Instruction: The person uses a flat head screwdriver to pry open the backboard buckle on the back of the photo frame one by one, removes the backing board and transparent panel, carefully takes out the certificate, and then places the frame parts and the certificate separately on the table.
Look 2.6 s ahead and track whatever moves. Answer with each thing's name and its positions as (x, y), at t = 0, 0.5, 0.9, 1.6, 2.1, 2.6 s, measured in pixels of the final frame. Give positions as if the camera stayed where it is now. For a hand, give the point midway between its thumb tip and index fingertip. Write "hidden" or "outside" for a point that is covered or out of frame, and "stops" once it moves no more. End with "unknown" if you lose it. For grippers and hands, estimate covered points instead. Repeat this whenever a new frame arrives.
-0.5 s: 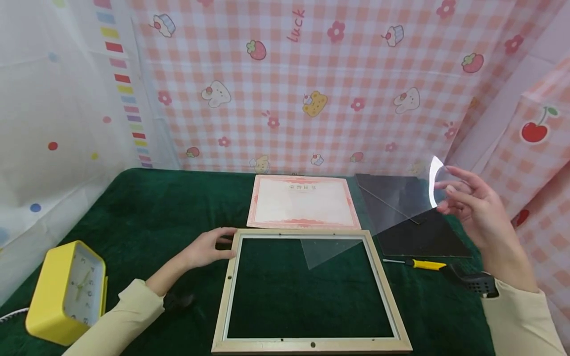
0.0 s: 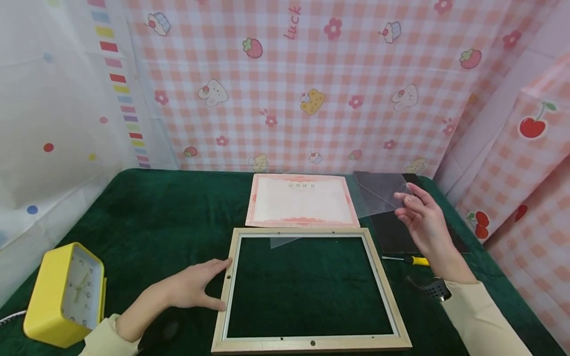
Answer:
transparent plastic panel: (337, 205) (286, 202) (244, 206) (218, 207) (202, 206) (190, 201)
left hand: (232, 276) (229, 303) (227, 309) (229, 303) stops
right hand: (400, 190) (353, 194) (306, 193) (278, 201) (261, 208) (240, 205)

